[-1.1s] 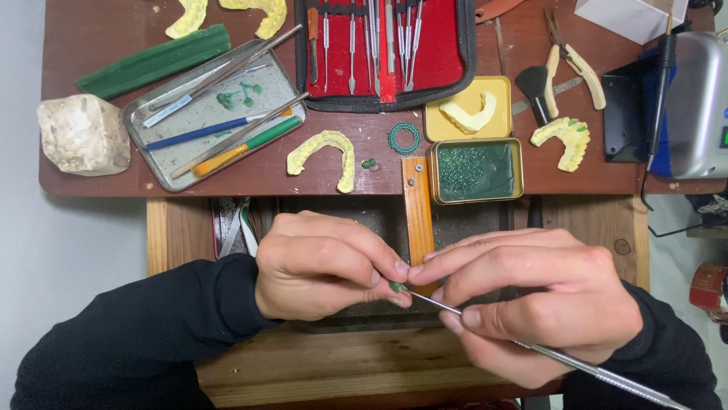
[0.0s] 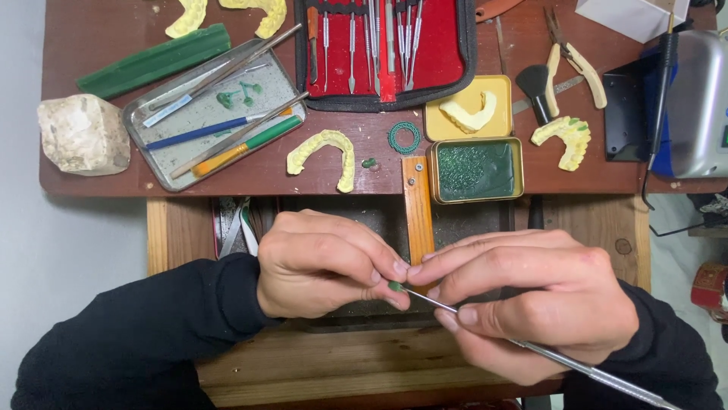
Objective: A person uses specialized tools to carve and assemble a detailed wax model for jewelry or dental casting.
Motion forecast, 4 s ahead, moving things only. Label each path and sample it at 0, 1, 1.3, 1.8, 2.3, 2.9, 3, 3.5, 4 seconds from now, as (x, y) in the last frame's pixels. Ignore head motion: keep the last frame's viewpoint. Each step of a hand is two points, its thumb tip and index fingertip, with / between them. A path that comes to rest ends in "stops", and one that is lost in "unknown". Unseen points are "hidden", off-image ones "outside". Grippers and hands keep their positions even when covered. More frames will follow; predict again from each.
steel wax carving tool: (544, 351) (539, 349) (537, 349) (532, 353) stops
right hand: (440, 313)/(474, 326) (435, 315)/(476, 328) (433, 316)/(468, 323) stops

